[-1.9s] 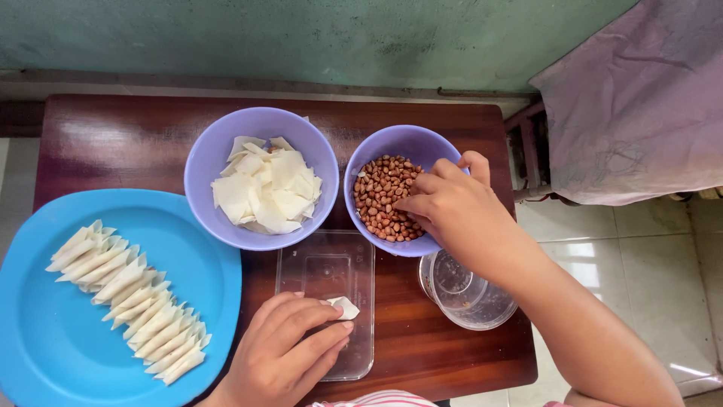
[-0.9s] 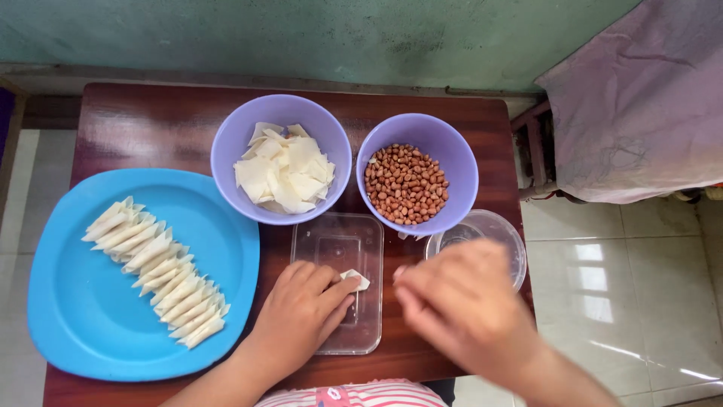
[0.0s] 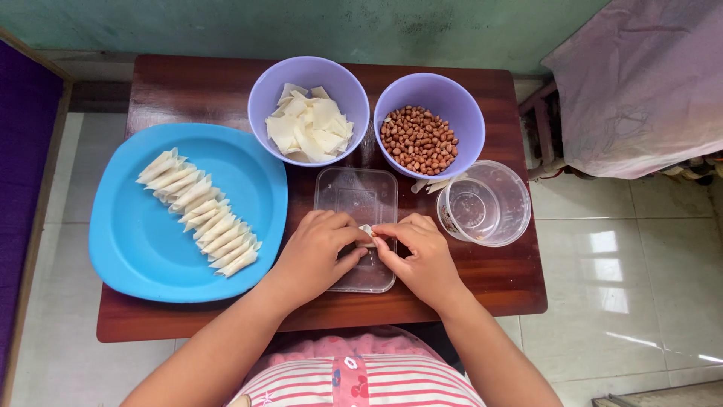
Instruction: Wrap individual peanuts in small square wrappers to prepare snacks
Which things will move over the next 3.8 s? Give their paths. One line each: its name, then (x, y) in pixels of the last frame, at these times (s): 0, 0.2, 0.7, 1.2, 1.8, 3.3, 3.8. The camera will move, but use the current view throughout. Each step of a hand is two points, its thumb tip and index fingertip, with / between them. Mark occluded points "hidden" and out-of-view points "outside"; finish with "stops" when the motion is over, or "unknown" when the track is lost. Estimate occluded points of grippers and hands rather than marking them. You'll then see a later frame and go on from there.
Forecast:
right hand: (376, 240)/(374, 229) (375, 239)/(372, 230) (369, 248)/(368, 242) (370, 248)/(362, 243) (365, 255)/(362, 247) (368, 246)/(369, 241) (368, 249)/(368, 241)

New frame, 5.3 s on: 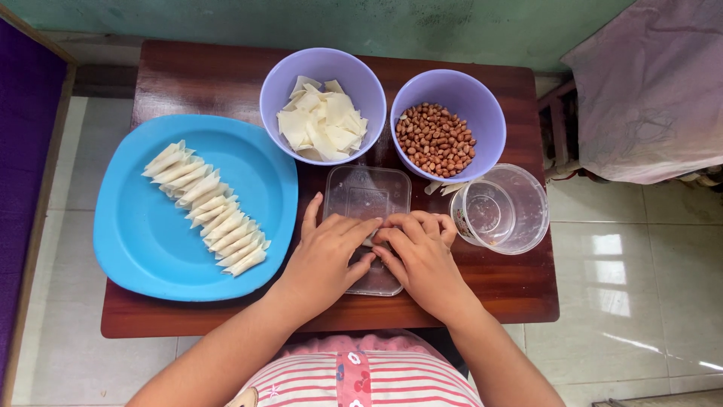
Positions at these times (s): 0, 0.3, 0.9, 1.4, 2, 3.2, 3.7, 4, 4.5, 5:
left hand: (368, 255)/(376, 223) (365, 249)/(373, 230) (369, 246)/(369, 240) (366, 244)/(372, 231) (366, 240)/(374, 228) (362, 238)/(367, 238) (363, 238)/(367, 237) (365, 239)/(367, 236) stops
right hand: (377, 249)/(380, 240) (377, 247)/(379, 240) (376, 246)/(377, 238) (377, 242)/(381, 236) (377, 240)/(378, 231) (474, 227)/(480, 234) (467, 227)/(490, 225) (407, 247)/(383, 231) (394, 243)/(372, 232) (395, 242)/(372, 232)

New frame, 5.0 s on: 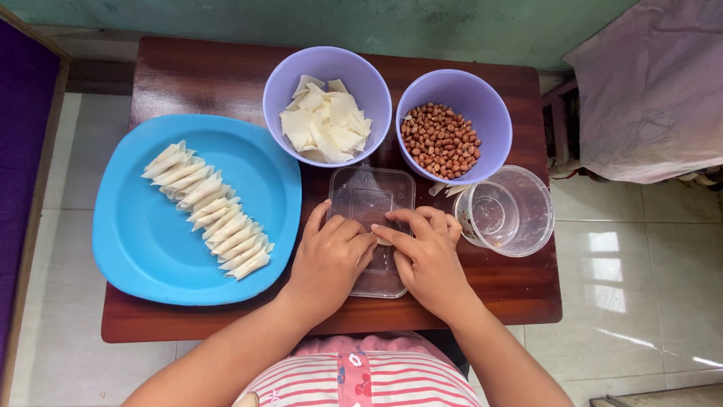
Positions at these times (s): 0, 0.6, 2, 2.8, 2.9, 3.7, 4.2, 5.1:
right hand: (399, 244)/(376, 234) (397, 244)/(376, 232) (382, 237)/(380, 230) stops

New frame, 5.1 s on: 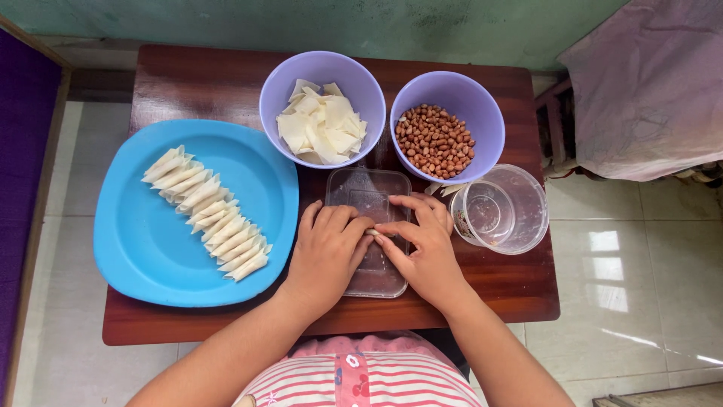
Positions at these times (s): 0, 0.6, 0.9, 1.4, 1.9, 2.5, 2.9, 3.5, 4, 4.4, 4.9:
small white pastry wrapper: (373, 232) (375, 233) (374, 232) (375, 231) (375, 230) (382, 226) (388, 227) (391, 229) (387, 231) (383, 234) (348, 259)
left hand: (369, 235)/(369, 228) (369, 234)/(369, 230) (369, 235)/(368, 228) (368, 232)/(366, 229) (369, 232)/(367, 225) (373, 232)/(377, 213) (380, 237)/(382, 220) (385, 242)/(385, 232) (379, 235)/(383, 228) (378, 239)/(381, 232) (345, 269)/(340, 265)
right hand: (377, 238)/(377, 230) (378, 239)/(377, 231) (379, 238)/(379, 230) (377, 238)/(377, 229) (377, 236)/(378, 229) (381, 235)/(380, 221) (384, 233)/(383, 223) (388, 233)/(386, 224) (387, 235)/(385, 225) (388, 237)/(382, 228) (355, 260)/(350, 252)

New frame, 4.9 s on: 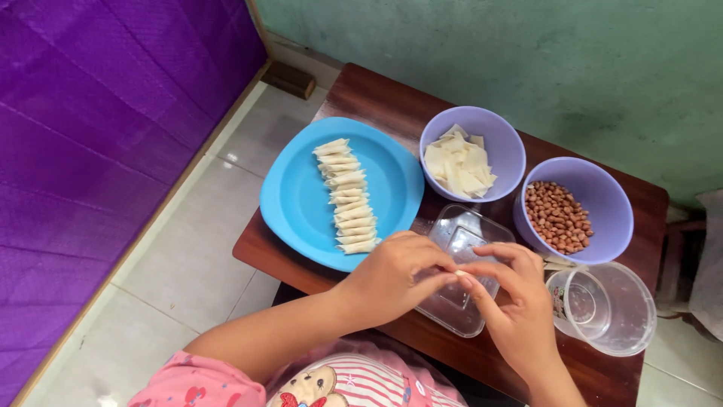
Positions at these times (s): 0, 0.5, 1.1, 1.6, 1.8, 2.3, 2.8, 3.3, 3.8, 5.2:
small white pastry wrapper: (460, 274) (349, 207) (346, 202) (347, 206) (354, 203) hidden hidden hidden hidden hidden
small white pastry wrapper: hidden hidden hidden hidden hidden hidden hidden (472, 148) (463, 161) (458, 279)
left hand: (458, 279)/(454, 274) (343, 211)/(349, 203) (340, 208)/(343, 205) (343, 210)/(347, 206) (347, 208)/(350, 203) (451, 169)/(448, 163) (455, 145)/(460, 152) (472, 146)/(473, 142) (460, 160)/(465, 155) (451, 276)/(456, 274)
right hand: (464, 278)/(460, 270) (353, 210)/(355, 209) (350, 209)/(352, 204) (351, 210)/(352, 208) (362, 211)/(359, 205) (480, 168)/(485, 162) (478, 167)/(480, 167) (490, 149)/(488, 148) (487, 166)/(476, 164) (482, 271)/(481, 256)

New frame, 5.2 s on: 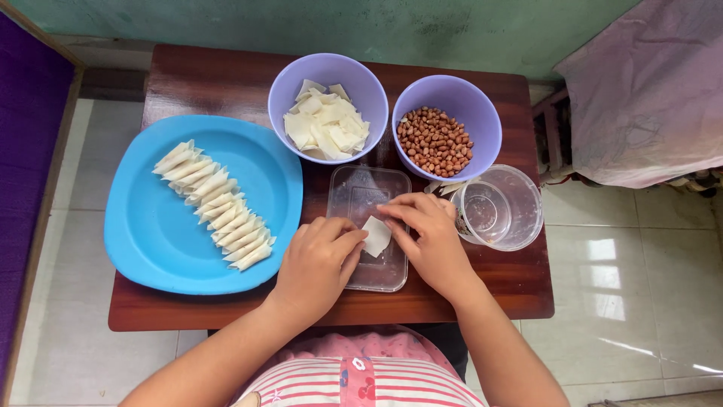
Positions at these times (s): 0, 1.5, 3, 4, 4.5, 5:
reddish-brown peanut: hidden hidden (449, 126) (374, 239) hidden hidden
left hand: (358, 244)/(362, 239) (386, 261)/(387, 232) (423, 130)/(426, 125) (362, 238)/(364, 229) (361, 242)/(356, 245) (368, 250)/(362, 252)
right hand: (385, 225)/(378, 212) (399, 248)/(397, 224) (454, 132)/(456, 124) (379, 242)/(375, 234) stops

